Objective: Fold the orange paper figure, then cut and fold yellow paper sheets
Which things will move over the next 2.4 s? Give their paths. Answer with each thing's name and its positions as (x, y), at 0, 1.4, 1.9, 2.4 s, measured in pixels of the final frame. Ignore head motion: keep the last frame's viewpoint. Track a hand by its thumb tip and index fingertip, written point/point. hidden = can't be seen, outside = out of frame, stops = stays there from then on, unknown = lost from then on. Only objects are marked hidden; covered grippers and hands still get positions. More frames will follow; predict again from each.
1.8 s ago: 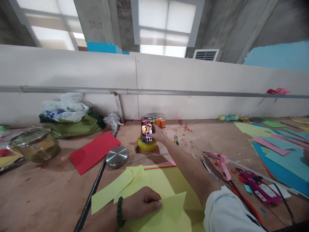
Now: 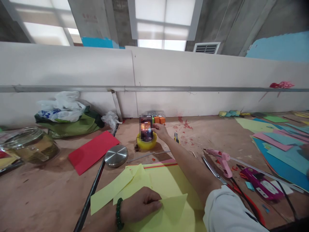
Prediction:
square yellow paper sheet: (167, 216) (182, 204) (179, 208) (171, 208)
left hand: (167, 207)/(151, 210) outside/(171, 184) outside/(162, 200) (160, 213)/(152, 199)

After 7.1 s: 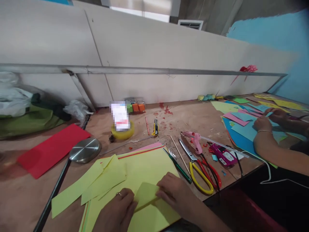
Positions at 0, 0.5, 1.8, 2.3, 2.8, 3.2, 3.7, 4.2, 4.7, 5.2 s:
square yellow paper sheet: (146, 198) (146, 197) (144, 197) (145, 202) (145, 198) (144, 201) (142, 202) (141, 204) (141, 202) (138, 196)
right hand: (157, 193)/(157, 194) (160, 198)/(162, 194) (154, 200)/(158, 185) (156, 203)/(161, 201) (155, 188)/(165, 191) (154, 188)/(166, 192) (153, 189)/(164, 193) (153, 188)/(162, 194) (152, 187)/(164, 193) (157, 185)/(166, 190)

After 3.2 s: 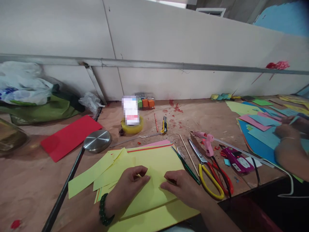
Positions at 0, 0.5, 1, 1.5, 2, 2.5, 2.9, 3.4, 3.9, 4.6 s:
square yellow paper sheet: (152, 195) (151, 196) (149, 197) (149, 195) (147, 189) (151, 190) (151, 199) (153, 188) (151, 185) (151, 185)
left hand: (152, 178)/(149, 180) (151, 174)/(147, 183) (151, 175)/(147, 184) (150, 175)/(145, 184) (147, 169)/(140, 179) (145, 169)/(139, 180) (148, 175)/(144, 185) (147, 179)/(153, 171) (154, 198)/(153, 195) (151, 199)/(150, 200)
right hand: (162, 184)/(174, 189) (161, 185)/(172, 190) (161, 184)/(170, 191) (160, 183)/(172, 190) (165, 181)/(174, 188) (173, 175)/(181, 183) (165, 175)/(164, 170) (153, 170)/(154, 172) (156, 168)/(155, 170) (155, 200)/(158, 202)

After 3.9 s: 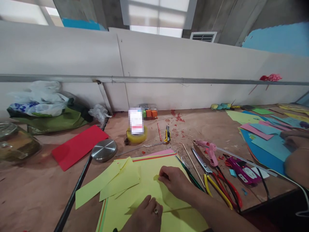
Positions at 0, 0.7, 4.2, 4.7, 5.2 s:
left hand: (160, 211)/(159, 208) (157, 212)/(155, 213) unknown
right hand: (161, 178)/(160, 180) (161, 213)/(164, 216) (173, 201)/(163, 194) (170, 200)/(167, 185) (180, 205)/(177, 210)

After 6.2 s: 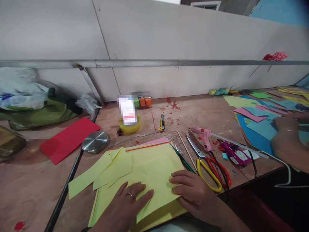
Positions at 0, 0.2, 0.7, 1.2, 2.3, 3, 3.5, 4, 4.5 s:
square yellow paper sheet: (154, 187) (155, 179) (153, 175) (154, 183) (152, 186) stops
left hand: (134, 219)/(152, 192) (135, 200)/(146, 192) (135, 183)/(129, 193) (136, 183)/(131, 194) (138, 179)/(137, 184) (135, 180)/(133, 187) (136, 180)/(132, 183) (135, 179)/(132, 186) (133, 179)/(131, 186)
right hand: (178, 191)/(173, 197) (174, 190)/(172, 190) (169, 172)/(170, 170) (165, 181)/(168, 172) (163, 172)/(166, 161) (164, 170)/(167, 158) (166, 170)/(169, 159) (167, 169)/(169, 159) (164, 167)/(168, 158)

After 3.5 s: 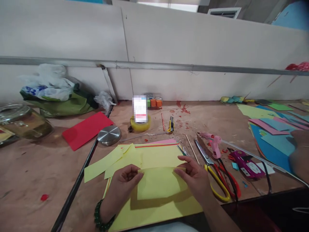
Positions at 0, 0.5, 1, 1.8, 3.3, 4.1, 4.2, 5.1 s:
left hand: (146, 173)/(141, 176) (145, 172)/(141, 179) (143, 173)/(140, 179) (139, 177)/(140, 187) (140, 173)/(138, 184) (166, 216)/(163, 194) (165, 216)/(159, 202) outside/(160, 199)
right hand: (175, 169)/(177, 160) (175, 168)/(177, 160) (174, 166)/(176, 158) (173, 171)/(171, 167) (175, 172)/(171, 168) (174, 172)/(170, 167) stops

